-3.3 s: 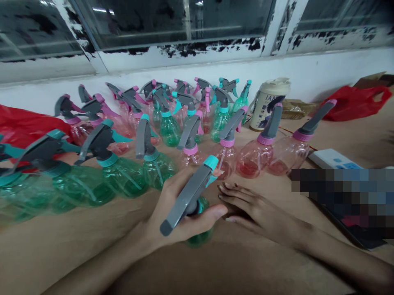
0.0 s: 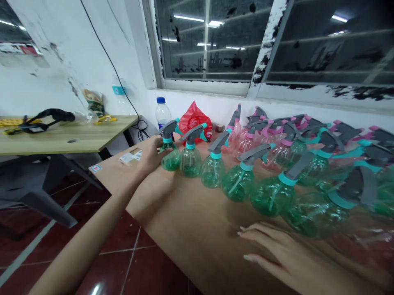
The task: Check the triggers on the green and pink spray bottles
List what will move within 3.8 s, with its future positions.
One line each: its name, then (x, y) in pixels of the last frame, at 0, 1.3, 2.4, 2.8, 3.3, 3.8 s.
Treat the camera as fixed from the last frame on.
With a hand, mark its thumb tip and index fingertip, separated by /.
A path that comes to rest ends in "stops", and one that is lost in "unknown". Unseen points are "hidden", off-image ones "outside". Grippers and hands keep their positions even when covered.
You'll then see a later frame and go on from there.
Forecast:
green spray bottle with grey and teal trigger: (190, 156) (187, 184) outside outside outside outside
left hand: (173, 149)/(169, 140) (199, 193)/(181, 181) outside outside outside outside
right hand: (251, 256)/(242, 236) outside outside outside outside/(391, 293) outside

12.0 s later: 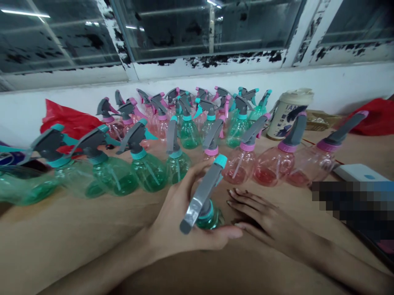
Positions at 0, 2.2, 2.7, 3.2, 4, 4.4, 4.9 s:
green spray bottle with grey and teal trigger: (206, 213) (38, 184) stops
green spray bottle with grey and teal trigger: (72, 172) (72, 172) (72, 172) (72, 172) (73, 182) (48, 226) (178, 239)
left hand: (235, 232)/(215, 165) (28, 252)/(41, 234) outside outside (78, 178)/(63, 169) (61, 220)/(39, 218) (192, 257)/(163, 237)
right hand: (241, 224)/(229, 204) outside outside outside outside outside/(137, 283) outside/(180, 220)

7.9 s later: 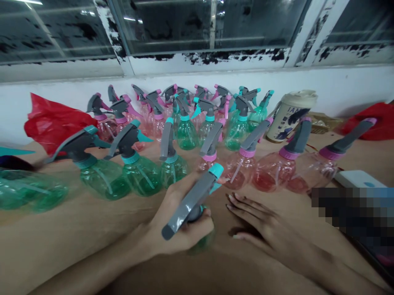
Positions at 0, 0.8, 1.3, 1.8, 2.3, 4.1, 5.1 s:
left hand: (206, 214)/(218, 197) (203, 206)/(209, 197) (207, 203)/(211, 196) (209, 208)/(212, 202) (208, 209)/(212, 199) unknown

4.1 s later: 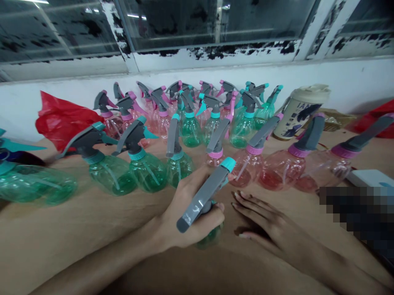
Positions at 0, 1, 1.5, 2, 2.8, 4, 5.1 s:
green spray bottle with grey and teal trigger: hidden (207, 214) (207, 215) (208, 216) (200, 226) (55, 196) (57, 186)
right hand: (245, 233)/(234, 206) (245, 234)/(234, 206) (244, 235)/(234, 206) (244, 234)/(233, 205) (242, 236)/(232, 205) (113, 229)/(122, 199) (90, 189)/(112, 166)

